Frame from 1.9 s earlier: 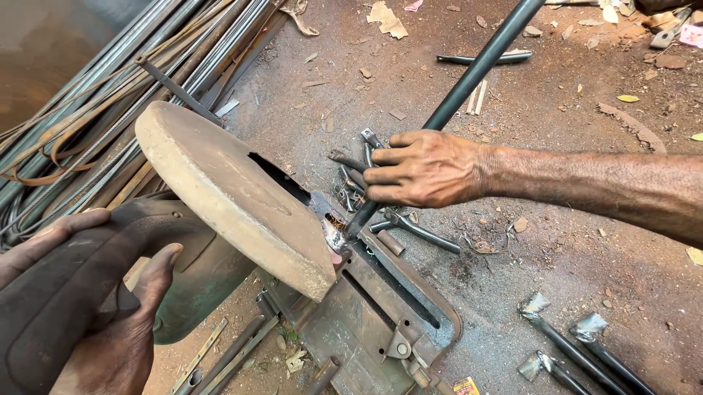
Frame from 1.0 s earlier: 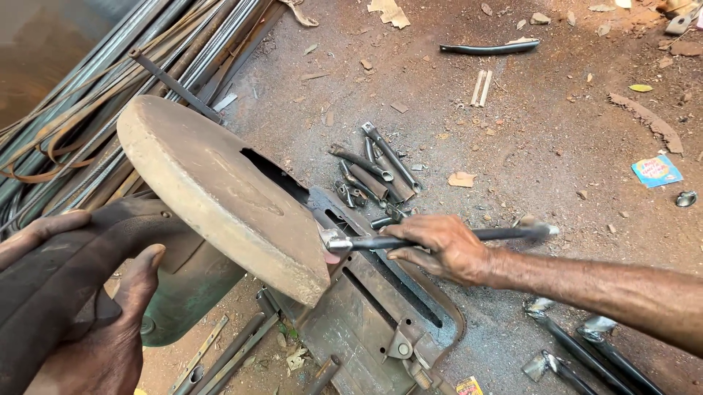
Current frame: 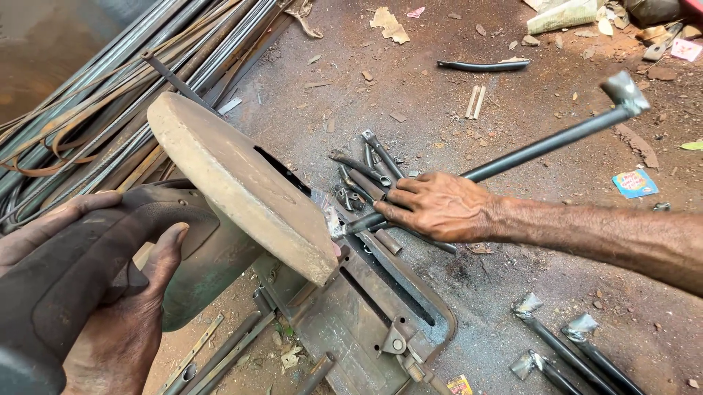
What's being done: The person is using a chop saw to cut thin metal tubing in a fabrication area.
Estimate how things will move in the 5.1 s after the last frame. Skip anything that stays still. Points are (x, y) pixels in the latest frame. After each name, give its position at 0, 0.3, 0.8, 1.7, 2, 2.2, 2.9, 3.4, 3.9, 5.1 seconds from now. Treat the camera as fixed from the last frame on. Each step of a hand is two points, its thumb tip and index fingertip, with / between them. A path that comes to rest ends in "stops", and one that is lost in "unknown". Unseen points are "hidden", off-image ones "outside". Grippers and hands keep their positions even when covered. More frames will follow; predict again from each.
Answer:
dark metal tube with welded ends: (481, 173) (485, 200) (440, 303) (500, 374) (489, 364) (490, 352) (490, 344) (444, 350) (428, 344) (440, 347)
chop saw: (225, 225) (224, 220) (207, 240) (198, 274) (193, 279) (191, 281) (195, 273) (184, 285) (192, 274) (221, 253)
left hand: (161, 247)/(139, 204) (138, 237)/(105, 215) (172, 255)/(77, 221) (157, 273)/(47, 243) (138, 275)/(21, 253) (136, 276)/(14, 254) (131, 258)/(9, 244) (161, 278)/(52, 242) (162, 271)/(61, 237) (176, 261)/(119, 237)
right hand: (407, 222)/(379, 202) (403, 234)/(385, 210) (396, 282)/(386, 253) (489, 308)/(459, 307) (465, 310)/(453, 314) (466, 299)/(455, 297) (466, 310)/(467, 291) (418, 339)/(416, 298) (407, 345)/(402, 306) (416, 345)/(406, 300)

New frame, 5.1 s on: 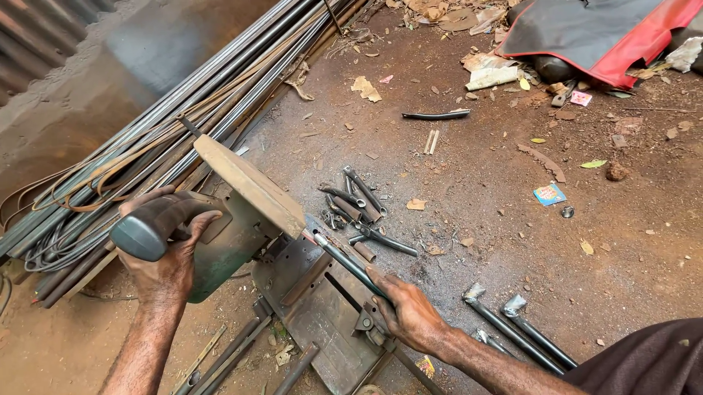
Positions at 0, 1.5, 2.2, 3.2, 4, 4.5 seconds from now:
dark metal tube with welded ends: (393, 303) (400, 293) (393, 290) (411, 306) (419, 307) (423, 295)
left hand: (215, 219)/(185, 203) (225, 220)/(203, 209) (217, 221)/(187, 205) (223, 218)/(205, 206) (217, 216)/(200, 209) (222, 220)/(207, 209)
right hand: (376, 303)/(368, 270) (380, 291)/(371, 266) (372, 280)/(367, 262) (381, 276)/(372, 253) (384, 275)/(373, 256) (387, 273)/(374, 251)

